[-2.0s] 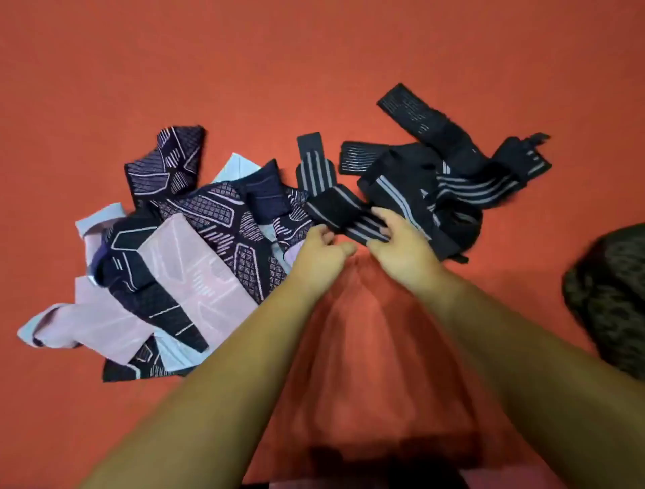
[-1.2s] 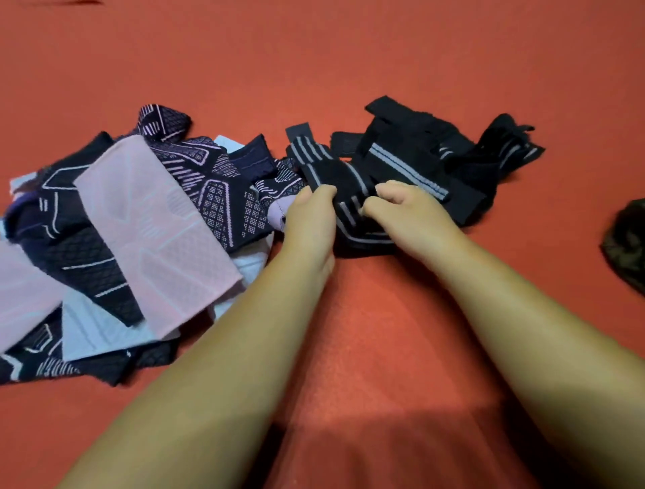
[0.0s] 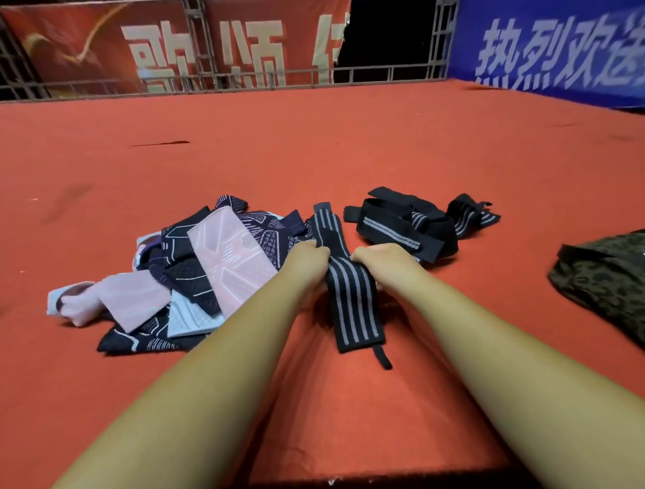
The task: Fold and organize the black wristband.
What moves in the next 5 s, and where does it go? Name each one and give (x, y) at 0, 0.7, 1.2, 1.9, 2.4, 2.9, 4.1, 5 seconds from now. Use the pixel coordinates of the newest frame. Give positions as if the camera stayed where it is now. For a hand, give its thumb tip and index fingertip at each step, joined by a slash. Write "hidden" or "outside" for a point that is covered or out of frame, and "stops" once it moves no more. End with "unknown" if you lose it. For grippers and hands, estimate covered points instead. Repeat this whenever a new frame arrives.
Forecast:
black wristband with four grey stripes: (346, 272) (345, 252) (350, 252) (330, 308) (357, 307) (362, 299) (313, 381) (321, 371)
left hand: (324, 257)/(330, 260) (322, 205)/(317, 207) (334, 210)/(334, 216) (336, 157)/(330, 163) (343, 91)/(363, 138) (304, 163)/(331, 143) (268, 278)/(292, 259) (299, 314)/(300, 308)
right hand: (353, 257)/(363, 268) (336, 230)/(351, 250) (357, 246)/(363, 252) (353, 245)/(358, 291) (327, 165)/(314, 207) (361, 155)/(348, 171) (316, 255)/(298, 274) (320, 286)/(311, 270)

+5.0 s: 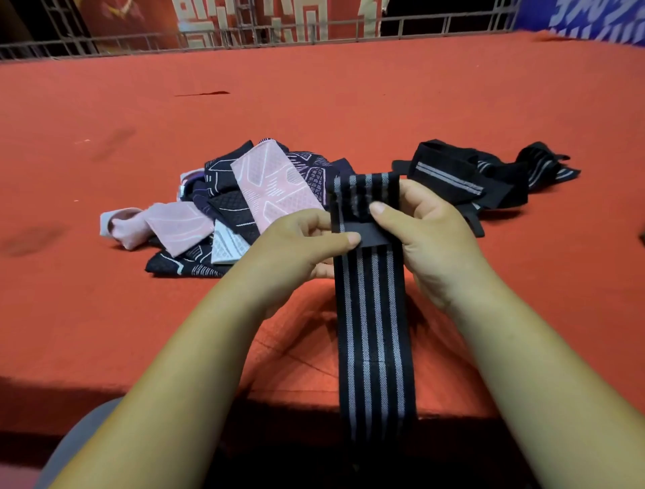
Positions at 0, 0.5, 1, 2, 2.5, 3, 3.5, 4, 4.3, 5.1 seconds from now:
black wristband with four grey stripes: (372, 302) (371, 304) (369, 312) (374, 322) (371, 324) (374, 307) (368, 305) (381, 299) (384, 297) (400, 266)
left hand: (353, 240)/(353, 235) (346, 239)/(351, 229) (333, 249)/(343, 235) (345, 253)/(353, 235) (344, 257)/(348, 237) (356, 254)/(363, 249) (342, 261)/(352, 242) (349, 251)/(366, 255) (369, 272)/(376, 251) (374, 269)/(374, 255)
right hand: (377, 212)/(368, 195) (376, 237)/(366, 241) (384, 254)/(367, 242) (383, 247)/(367, 247) (370, 273)/(371, 244) (376, 262)/(373, 258) (423, 221)/(365, 253) (400, 260)/(387, 244) (399, 261)/(394, 233) (435, 224)/(408, 246)

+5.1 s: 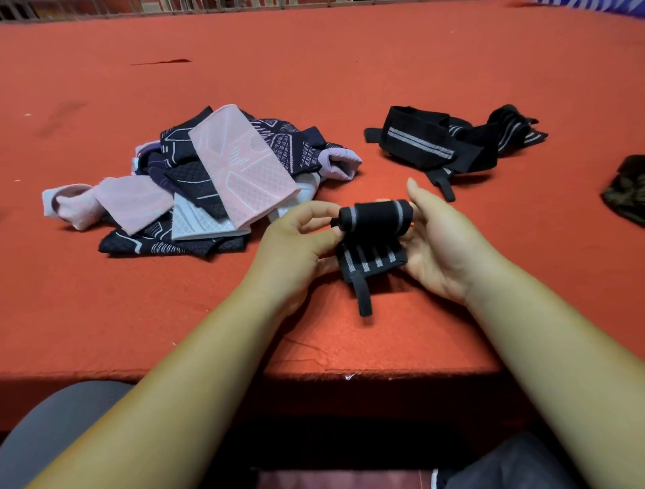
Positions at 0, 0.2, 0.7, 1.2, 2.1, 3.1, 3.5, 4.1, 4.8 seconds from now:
black wristband with four grey stripes: (372, 234) (395, 233) (504, 202) (522, 214) (544, 214) stops
black wristband with double centre stripe: (421, 142) (421, 142) (421, 142) (421, 142) (421, 142) (419, 135) (425, 135) (422, 130) (365, 191)
left hand: (343, 236)/(343, 222) (362, 228)/(371, 213) (504, 206)/(481, 180) (510, 182)/(515, 166) (449, 177)/(455, 159) (446, 161)/(441, 167) (442, 159)/(442, 159) (398, 99)/(400, 105) (330, 123)/(339, 123)
right hand: (403, 186)/(377, 210) (408, 209)/(399, 212) (547, 199)/(530, 169) (569, 205)/(561, 187) (515, 182)/(494, 158) (465, 171)/(470, 133) (463, 164)/(459, 166) (436, 155)/(452, 123) (363, 139)/(381, 174)

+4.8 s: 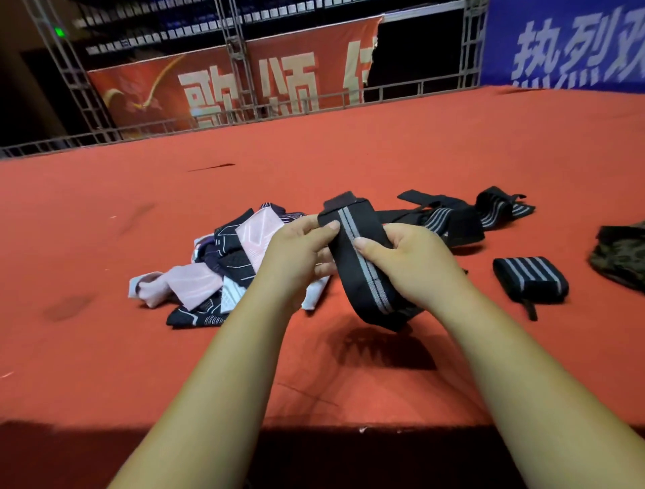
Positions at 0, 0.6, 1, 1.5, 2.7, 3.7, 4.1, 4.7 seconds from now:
black wristband with double centre stripe: (369, 270) (355, 308) (331, 331) (338, 336) (340, 355) (339, 349) (343, 356) (349, 356)
left hand: (336, 229)/(343, 227) (300, 244)/(303, 238) (309, 263)/(313, 256) (313, 255)/(323, 249) (316, 277)/(331, 270) (321, 276)/(328, 259) (328, 275)/(336, 276) (325, 270)/(330, 274)
right hand: (358, 240)/(375, 261) (329, 271)/(310, 273) (328, 280)/(319, 286) (349, 266)/(335, 277) (344, 280)/(337, 272) (352, 290)/(331, 286) (357, 293)/(336, 291) (351, 300)/(333, 300)

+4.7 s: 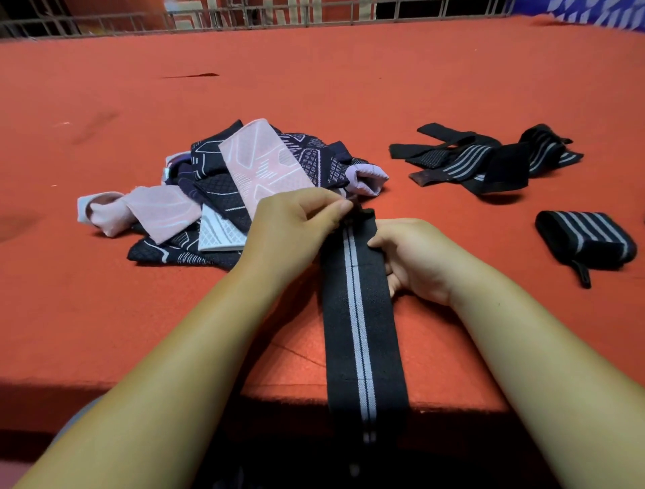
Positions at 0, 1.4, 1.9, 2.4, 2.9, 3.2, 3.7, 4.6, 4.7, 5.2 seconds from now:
black wristband with double centre stripe: (359, 313) (358, 287) (366, 312) (375, 304) (375, 306) (381, 300) (381, 297) (389, 281) (391, 278) (385, 256)
left hand: (341, 205)/(348, 211) (336, 217)/(342, 205) (321, 238)/(352, 220) (363, 242)/(364, 247) (354, 237)/(361, 236) (360, 236)/(374, 231) (355, 237)/(364, 221) (371, 234)/(388, 220) (372, 240)/(385, 213) (364, 242)/(374, 215)
right hand: (369, 246)/(344, 245) (366, 238)/(351, 239) (390, 214)/(357, 236) (388, 221)/(379, 209) (383, 240)/(371, 250) (385, 236)/(373, 236) (392, 227)/(373, 231) (393, 231)/(383, 219) (396, 231)/(388, 214) (391, 228)/(378, 240)

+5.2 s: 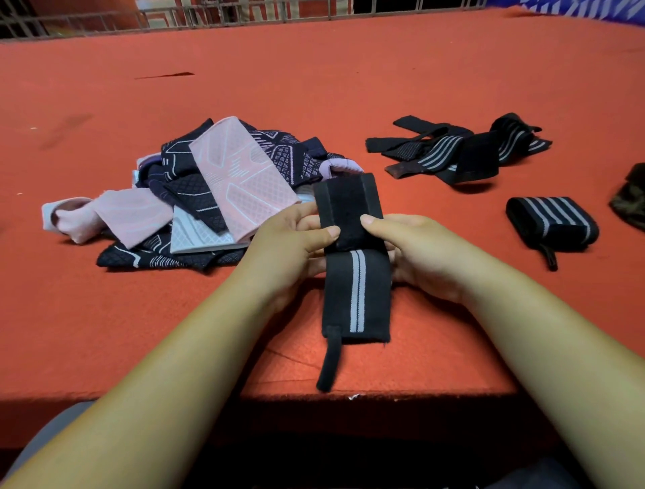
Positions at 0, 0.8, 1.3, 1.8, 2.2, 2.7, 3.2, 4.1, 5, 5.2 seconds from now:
black wristband with double centre stripe: (355, 250) (386, 245) (421, 219) (565, 170) (581, 207) (569, 199) (606, 218) stops
black wristband with double centre stripe: (474, 158) (474, 158) (474, 158) (474, 158) (474, 158) (474, 158) (474, 158) (428, 171) (371, 202) (370, 206)
left hand: (335, 237)/(344, 210) (368, 243)/(386, 226) (426, 224)/(447, 193) (559, 170)/(589, 145) (500, 178)/(520, 166) (474, 189)/(474, 156) (484, 195)/(476, 166) (426, 188)/(435, 176) (330, 249)/(322, 236) (325, 270)/(330, 224)
right hand: (361, 223)/(351, 234) (404, 235)/(384, 225) (452, 203)/(443, 170) (625, 176)/(605, 166) outside/(638, 212) (627, 187)/(629, 178) (596, 175)/(575, 169) (452, 179)/(464, 151) (415, 160)/(403, 173) (406, 178)/(390, 184)

